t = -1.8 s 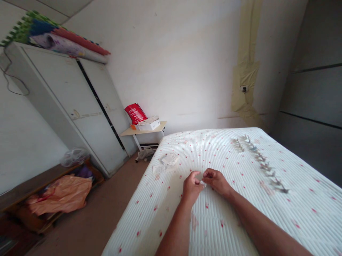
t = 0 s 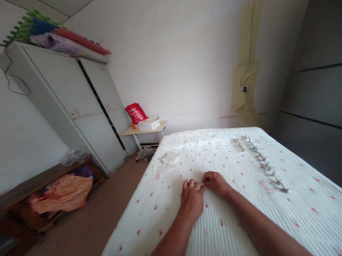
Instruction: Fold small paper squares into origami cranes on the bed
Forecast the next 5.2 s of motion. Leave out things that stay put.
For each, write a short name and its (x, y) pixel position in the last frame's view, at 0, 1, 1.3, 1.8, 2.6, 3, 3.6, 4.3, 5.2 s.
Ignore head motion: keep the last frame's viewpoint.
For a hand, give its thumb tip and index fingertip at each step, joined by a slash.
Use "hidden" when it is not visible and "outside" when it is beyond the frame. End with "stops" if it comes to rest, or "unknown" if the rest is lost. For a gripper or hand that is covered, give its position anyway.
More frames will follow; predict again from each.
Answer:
left hand: (202, 192)/(206, 191) (201, 195)/(205, 190) (200, 194)/(206, 189) (198, 193)/(205, 189) (200, 194)/(206, 192) (198, 198)/(205, 192) (193, 205)/(200, 202) (196, 185)/(195, 184) (195, 187)/(196, 188)

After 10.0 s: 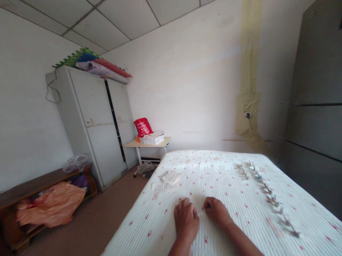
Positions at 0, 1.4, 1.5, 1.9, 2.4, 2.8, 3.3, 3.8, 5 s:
left hand: (191, 213)/(194, 213) (195, 216)/(195, 215) (196, 217)/(195, 215) (197, 217)/(196, 215) (195, 217)/(195, 216) (195, 216)/(195, 215) (193, 214)/(195, 215) (190, 216)/(195, 215) (200, 219)/(201, 214)
right hand: (211, 210)/(206, 210) (206, 215)/(202, 217) (206, 215)/(202, 216) (208, 215)/(203, 216) (210, 210)/(206, 212) (206, 210)/(203, 211) (207, 208)/(203, 211) (210, 210)/(204, 211) (209, 215)/(206, 214)

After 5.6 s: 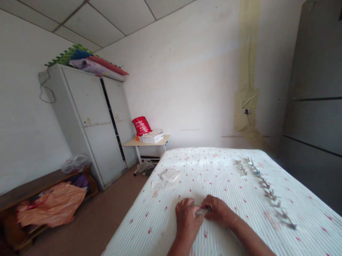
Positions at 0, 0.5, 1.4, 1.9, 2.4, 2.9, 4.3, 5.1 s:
right hand: (209, 216)/(203, 212) (209, 214)/(203, 212) (206, 209)/(205, 216) stops

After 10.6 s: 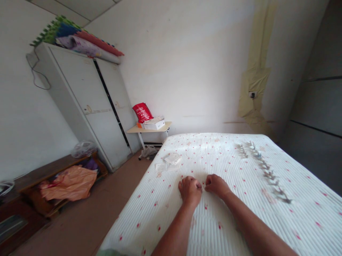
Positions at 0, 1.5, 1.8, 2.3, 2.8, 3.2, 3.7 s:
left hand: (198, 187)/(200, 188) (207, 193)/(200, 190) (201, 190)/(200, 189) (206, 191)/(202, 189) (205, 193)/(204, 190) (201, 192)/(204, 189) (199, 191)/(204, 189)

